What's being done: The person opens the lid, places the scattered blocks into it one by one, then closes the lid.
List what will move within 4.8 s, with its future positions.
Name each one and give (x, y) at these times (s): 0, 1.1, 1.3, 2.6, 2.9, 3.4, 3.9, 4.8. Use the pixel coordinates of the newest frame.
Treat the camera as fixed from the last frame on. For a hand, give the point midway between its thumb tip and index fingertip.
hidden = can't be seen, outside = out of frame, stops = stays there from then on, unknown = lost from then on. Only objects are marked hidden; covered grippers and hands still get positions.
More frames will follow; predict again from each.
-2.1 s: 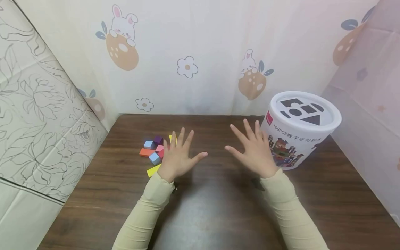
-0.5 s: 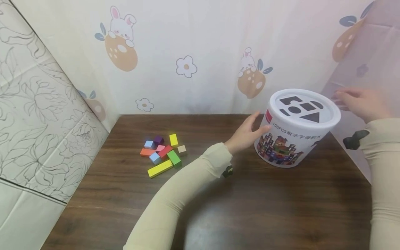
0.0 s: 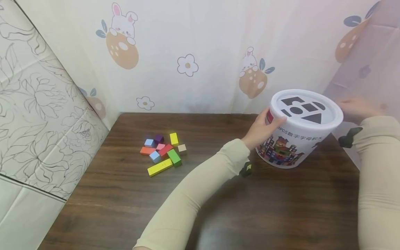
right hand: (334, 106) (328, 99) (326, 101) unknown

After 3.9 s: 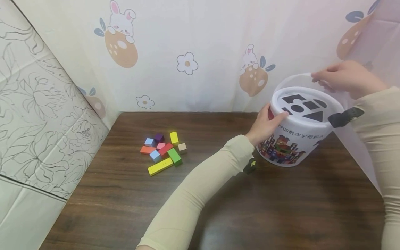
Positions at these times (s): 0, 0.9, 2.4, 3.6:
white toy block bucket: (295, 134) (288, 134) (230, 160) (230, 162)
white shape-sorter lid: (307, 108) (299, 108) (233, 136) (233, 139)
left hand: (290, 108) (281, 110) (213, 126) (209, 129)
right hand: (324, 79) (306, 77) (229, 112) (245, 107)

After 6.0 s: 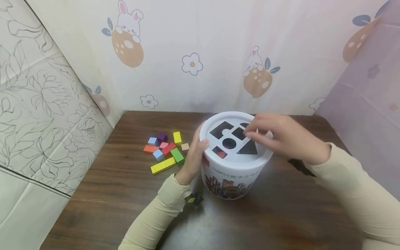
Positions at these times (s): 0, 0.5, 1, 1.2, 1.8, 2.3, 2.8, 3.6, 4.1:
white shape-sorter lid: (237, 139) (237, 140) (237, 139) (237, 140) (237, 140) (238, 136) (239, 132) (237, 115) (260, 94)
right hand: (253, 137) (243, 170) (240, 168) (241, 168) (241, 167) (241, 159) (242, 152) (264, 123) (300, 88)

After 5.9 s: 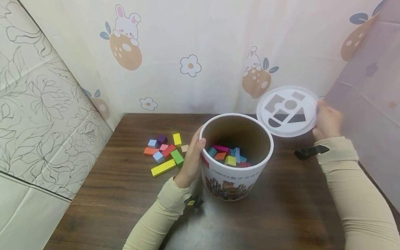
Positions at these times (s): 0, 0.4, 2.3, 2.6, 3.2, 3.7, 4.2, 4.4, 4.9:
white shape-sorter lid: (288, 111) (286, 121) hidden (288, 143) stops
right hand: (322, 99) (318, 110) unknown

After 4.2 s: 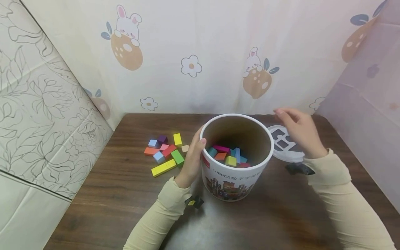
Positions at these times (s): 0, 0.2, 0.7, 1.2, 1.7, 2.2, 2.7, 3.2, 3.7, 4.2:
left hand: (213, 132) (213, 132) (214, 132) (214, 131) (213, 129) (214, 128) (207, 130) (181, 139) (178, 166) (171, 171)
right hand: (284, 112) (272, 121) (270, 129) (271, 129) (269, 127) stops

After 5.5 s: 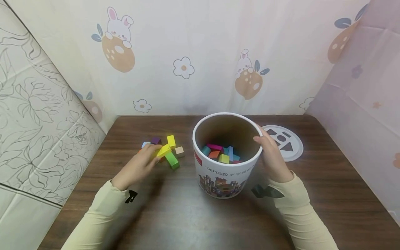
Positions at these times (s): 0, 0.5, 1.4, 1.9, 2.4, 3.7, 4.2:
long yellow block: (161, 152) (179, 129) (237, 133) (239, 139) (239, 149) (233, 162) (233, 162)
left hand: (166, 153) (185, 131) (244, 134) (247, 141) (246, 148) (186, 127) (169, 151)

